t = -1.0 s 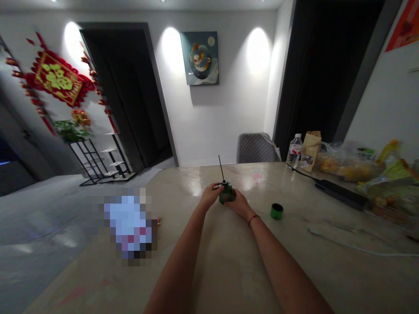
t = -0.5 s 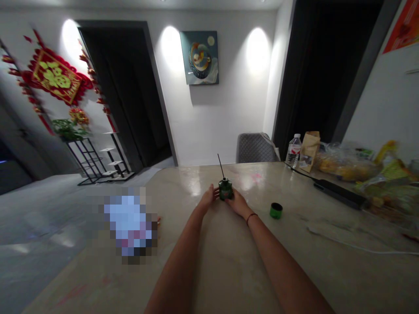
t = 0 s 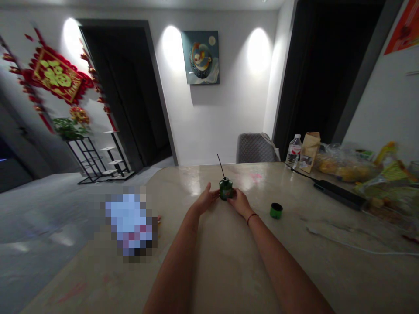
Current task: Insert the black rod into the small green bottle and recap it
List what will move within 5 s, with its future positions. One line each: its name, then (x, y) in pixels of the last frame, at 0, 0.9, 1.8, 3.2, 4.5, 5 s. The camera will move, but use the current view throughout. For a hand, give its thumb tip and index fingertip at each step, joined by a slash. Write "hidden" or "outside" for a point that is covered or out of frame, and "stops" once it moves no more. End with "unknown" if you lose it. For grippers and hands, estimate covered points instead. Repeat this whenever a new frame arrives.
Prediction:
thin black rod: (221, 167) (220, 166) (220, 166) (220, 166) (228, 160) (244, 185)
right hand: (228, 199)/(229, 189) (229, 200)/(232, 190) (243, 221)/(243, 201) (244, 214)/(240, 205) (227, 163)/(227, 165) (241, 189)/(242, 191)

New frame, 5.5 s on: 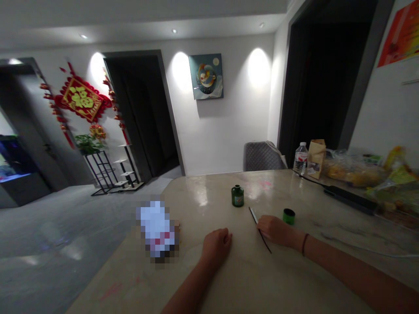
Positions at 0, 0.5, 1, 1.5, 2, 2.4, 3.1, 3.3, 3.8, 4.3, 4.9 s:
small dark green bottle: (238, 196) (238, 196) (238, 196) (238, 196) (237, 205) (228, 227) (229, 228) (229, 228) (229, 228) (229, 229) (241, 207)
thin black rod: (259, 229) (266, 239) (266, 239) (266, 239) (266, 239) (266, 239) (266, 239) (266, 239) (260, 214) stops
shiny green cap: (289, 216) (289, 216) (261, 194) (237, 183) (236, 191) (227, 211) (228, 211) (228, 211) (228, 212) (228, 212) (241, 192)
left hand: (229, 236)/(226, 244) (231, 235)/(226, 244) (231, 234)/(226, 244) (230, 235)/(226, 245) (230, 235)/(227, 235) (235, 238)/(228, 220) (235, 238)/(226, 222) (235, 238)/(226, 222) stops
right hand: (261, 230)/(260, 233) (271, 225)/(267, 224) (265, 200)/(261, 193) (235, 189)/(237, 183) (234, 204)/(237, 195) (231, 232)/(226, 215) (252, 205)/(249, 210) (260, 220)/(259, 214) (253, 204)/(252, 204) (236, 210)/(235, 206) (237, 199)/(240, 195)

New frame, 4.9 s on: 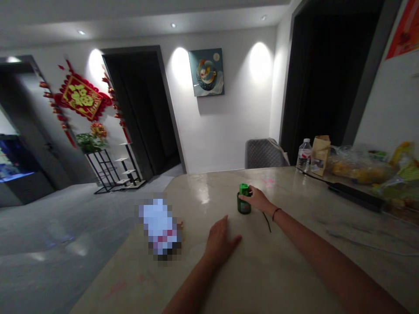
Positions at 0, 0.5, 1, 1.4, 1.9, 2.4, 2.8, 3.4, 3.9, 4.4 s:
small dark green bottle: (244, 204) (249, 196) (249, 196) (249, 196) (249, 196) (249, 196) (249, 196) (249, 196) (248, 197) (249, 199)
left hand: (239, 238)/(227, 217) (233, 230)/(230, 230) (228, 226)/(223, 240) (237, 209)/(227, 221) (245, 214)/(235, 223) (240, 201)/(233, 218) (238, 208)/(239, 232) (233, 211)/(235, 215) (234, 216)/(229, 208) (236, 214)/(234, 211)
right hand: (240, 197)/(243, 192) (263, 195)/(265, 196) (285, 215)/(290, 217) (280, 214)/(286, 223) (270, 217)/(282, 230) (285, 192)/(290, 214) (282, 200)/(289, 224) (275, 190)/(276, 197) (241, 184)/(246, 179) (243, 189)/(246, 187)

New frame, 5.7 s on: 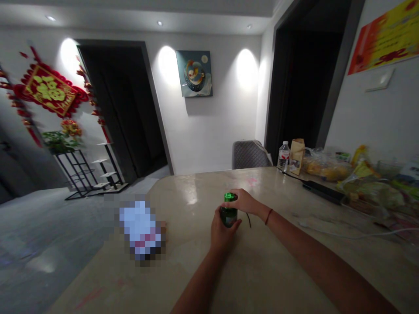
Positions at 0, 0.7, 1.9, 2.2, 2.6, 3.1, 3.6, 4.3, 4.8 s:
small dark green bottle: (229, 215) (234, 216) (235, 215) (235, 216) (235, 214) stops
left hand: (239, 220)/(223, 206) (236, 219)/(221, 207) (219, 210)/(221, 210) (231, 212)/(220, 206) (244, 217)/(230, 200) (247, 212)/(232, 199) (246, 210)/(223, 194) (248, 208)/(233, 195) (249, 204)/(240, 201)
right hand: (223, 205)/(231, 203) (226, 203)/(233, 200) (240, 227)/(234, 209) (243, 225)/(237, 206) (257, 213)/(253, 199) stops

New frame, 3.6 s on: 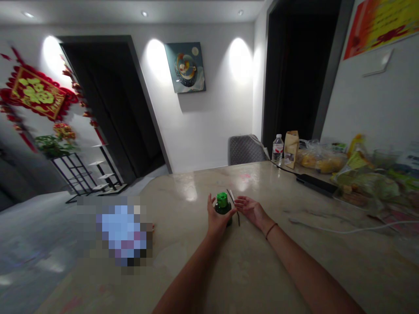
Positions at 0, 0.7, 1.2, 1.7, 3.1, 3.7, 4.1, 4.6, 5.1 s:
small dark green bottle: (223, 213) (224, 212) (226, 212) (225, 211) (207, 224) stops
shiny green cap: (222, 199) (223, 198) (224, 197) (223, 197) (216, 208) stops
left hand: (234, 209)/(211, 194) (236, 207)/(221, 194) (237, 203)/(229, 200) (236, 203)/(225, 199) (217, 228)/(214, 215) (218, 233)/(216, 219) stops
right hand: (245, 211)/(240, 199) (245, 211)/(240, 199) (245, 210)/(240, 199) (246, 210)/(240, 198) (232, 198)/(231, 201) (214, 211)/(222, 210) (215, 216)/(216, 193) (216, 215)/(216, 198) (220, 214)/(217, 203)

